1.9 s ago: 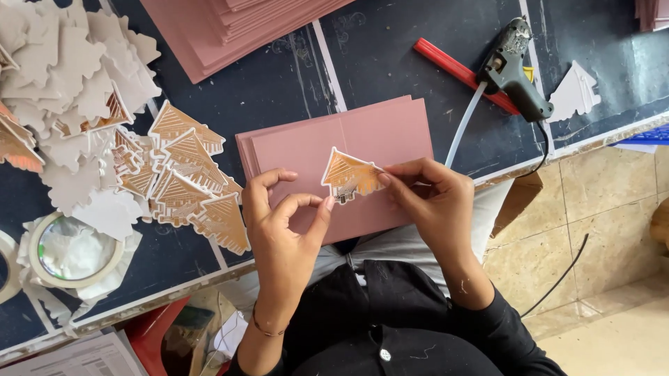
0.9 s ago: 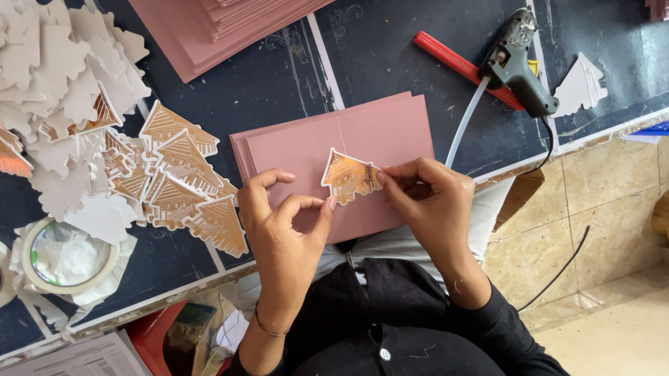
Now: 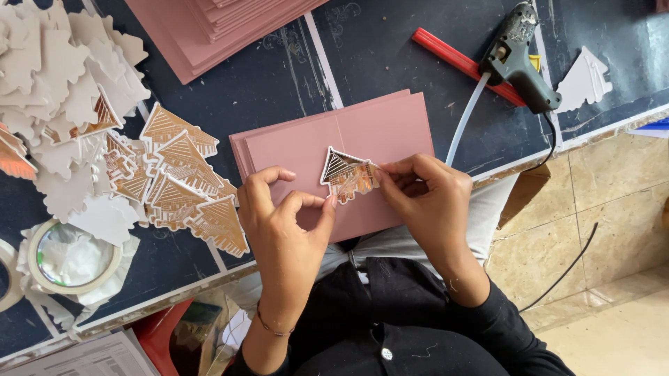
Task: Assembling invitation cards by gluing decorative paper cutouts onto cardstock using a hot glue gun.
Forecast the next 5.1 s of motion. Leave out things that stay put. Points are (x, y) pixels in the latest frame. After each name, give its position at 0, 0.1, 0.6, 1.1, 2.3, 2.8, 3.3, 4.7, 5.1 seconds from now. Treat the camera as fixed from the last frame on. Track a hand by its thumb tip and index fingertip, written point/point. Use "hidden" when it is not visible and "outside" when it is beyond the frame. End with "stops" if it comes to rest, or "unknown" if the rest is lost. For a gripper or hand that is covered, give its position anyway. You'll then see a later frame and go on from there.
black hot glue gun: (516, 60) (516, 60) (516, 60) (516, 60) (668, 64) outside (616, 141) (427, 285) (451, 275)
gold and white house cutout: (221, 223) (221, 223) (221, 223) (221, 223) (221, 223) (221, 223) (221, 223) (288, 213) (348, 212)
pink folded invitation card: hidden hidden hidden hidden hidden outside (341, 173) (343, 164) (343, 164)
left hand: (331, 197)/(316, 212) (331, 197)/(317, 212) (333, 200)/(309, 200) (410, 151)/(390, 80) unknown
right hand: (379, 174)/(387, 170) (379, 173)/(387, 169) (376, 172)/(391, 163) (546, 96)/(556, 68) (627, 114)/(624, 79) outside/(664, 106) (641, 165)/(588, 137) (401, 283)/(414, 251) (415, 267)/(435, 244)

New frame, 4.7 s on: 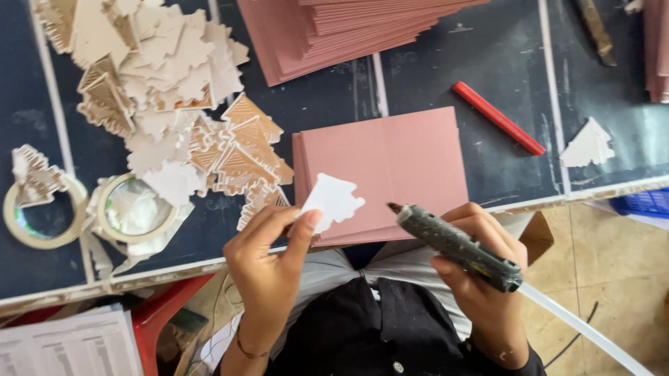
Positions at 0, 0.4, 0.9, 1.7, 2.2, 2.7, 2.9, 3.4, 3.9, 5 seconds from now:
black hot glue gun: (460, 247) (481, 238) (471, 237) (488, 221) (529, 164) (540, 117) (547, 110) stops
gold and white house cutout: (332, 202) (386, 205) (386, 194) (385, 191) (366, 177) (359, 164) (362, 165) (391, 170) (387, 183) (378, 187)
left hand: (314, 214)/(311, 216) (376, 215)/(373, 211) (372, 206)/(367, 197) (374, 202)/(367, 194) (360, 185)/(353, 183) (354, 180)/(350, 173) (356, 179)/(348, 178) (376, 190)/(369, 187) (374, 196)/(366, 197) (367, 196)/(355, 206)
right hand: (432, 257)/(439, 244) (445, 245)/(459, 238) (434, 241)/(459, 243) (447, 226)/(471, 231) (487, 195)/(533, 168) (535, 150)/(550, 109) (503, 155)/(518, 133) (427, 176)/(433, 174) (422, 182)/(423, 176) (411, 182)/(415, 175)

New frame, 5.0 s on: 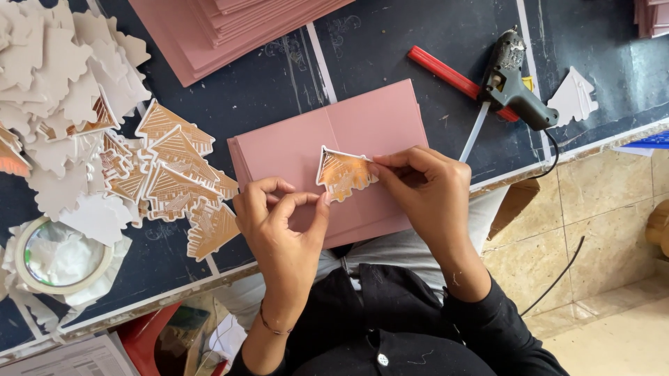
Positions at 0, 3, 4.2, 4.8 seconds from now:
black hot glue gun: (510, 82) (529, 75) (560, 153) (416, 265)
gold and white house cutout: (210, 230) (210, 230) (196, 229) (294, 223)
right hand: (374, 168)/(377, 160) (520, 108)/(537, 81) (559, 178)/(528, 156) (402, 272)/(409, 243)

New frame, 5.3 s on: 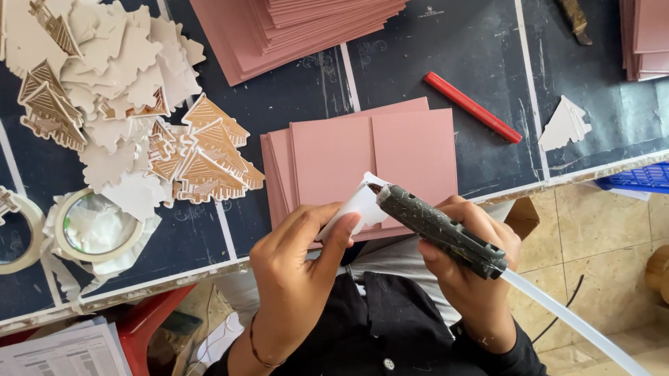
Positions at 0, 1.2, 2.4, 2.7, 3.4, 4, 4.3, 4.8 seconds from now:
black hot glue gun: (441, 230) (449, 221) (521, 93) (525, 97) stops
gold and white house cutout: (358, 208) (358, 191) (340, 140) (359, 149) (433, 120) (411, 121) (403, 120) (411, 118)
left hand: (353, 220)/(348, 212) (350, 207)/(344, 200) (332, 167)/(324, 165) (359, 167)/(349, 176) (370, 138)/(359, 112) (370, 121)/(356, 119) (367, 117)/(355, 117) (342, 97)/(335, 120)
right hand: (423, 245)/(435, 230) (428, 232)/(449, 225) (531, 135)/(547, 87) (392, 202)/(410, 183) (454, 145)/(463, 135) (430, 147)/(436, 137) stops

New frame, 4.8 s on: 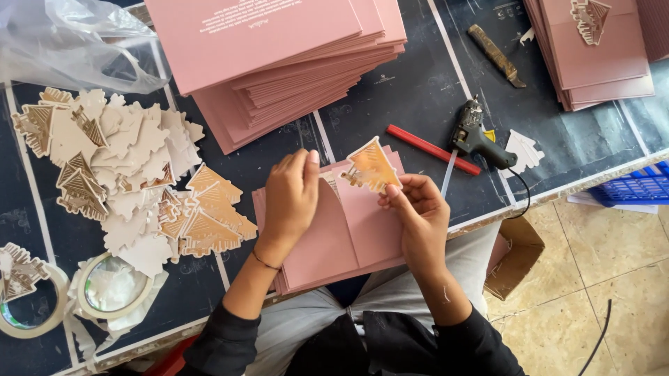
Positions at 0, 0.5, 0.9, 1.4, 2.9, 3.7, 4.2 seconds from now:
gold and white house cutout: (372, 167) (368, 183) (341, 216) (337, 217) (338, 218) (331, 211) (331, 211)
left hand: (313, 156)/(311, 175) (339, 224)/(325, 226) (330, 236)/(321, 240) (329, 237)/(319, 246) (330, 238)/(320, 253) (299, 191)/(274, 154) (373, 188)/(349, 128)
right hand: (391, 187)/(396, 178) (396, 193)/(398, 182) (370, 220)/(370, 211) (364, 217)/(366, 211) (365, 218)/(365, 215) (394, 201)/(410, 183) (447, 203)/(450, 199)

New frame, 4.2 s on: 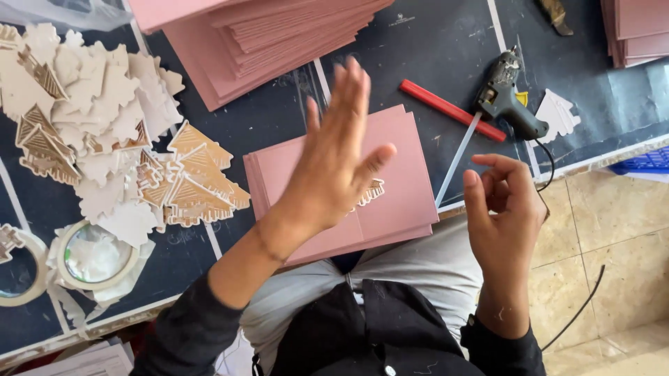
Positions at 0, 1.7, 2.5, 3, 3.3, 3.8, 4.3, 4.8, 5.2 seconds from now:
black hot glue gun: (505, 97) (505, 97) (582, 86) (586, 168) (578, 186) (555, 179) (427, 256) (425, 247) (412, 258)
gold and white house cutout: (197, 201) (197, 201) (197, 201) (195, 207) (180, 212) (171, 225) (332, 215) (340, 221) (331, 202)
pink folded invitation card: hidden outside (347, 196) stops
left hand: (390, 153)/(364, 76) outside (353, 250)/(338, 216) (232, 216)/(171, 209) (196, 235)/(185, 230) (202, 254)/(190, 257) (314, 239)/(302, 253) (327, 243)/(312, 251) (313, 226)/(299, 237)
right hand: (473, 171)/(476, 166) (523, 132)/(537, 109) (562, 114)/(578, 94) (601, 137)/(588, 124) (602, 155)/(582, 136) (558, 219)/(538, 181) (401, 263)/(412, 250) (403, 257)/(418, 246) (392, 262)/(416, 257)

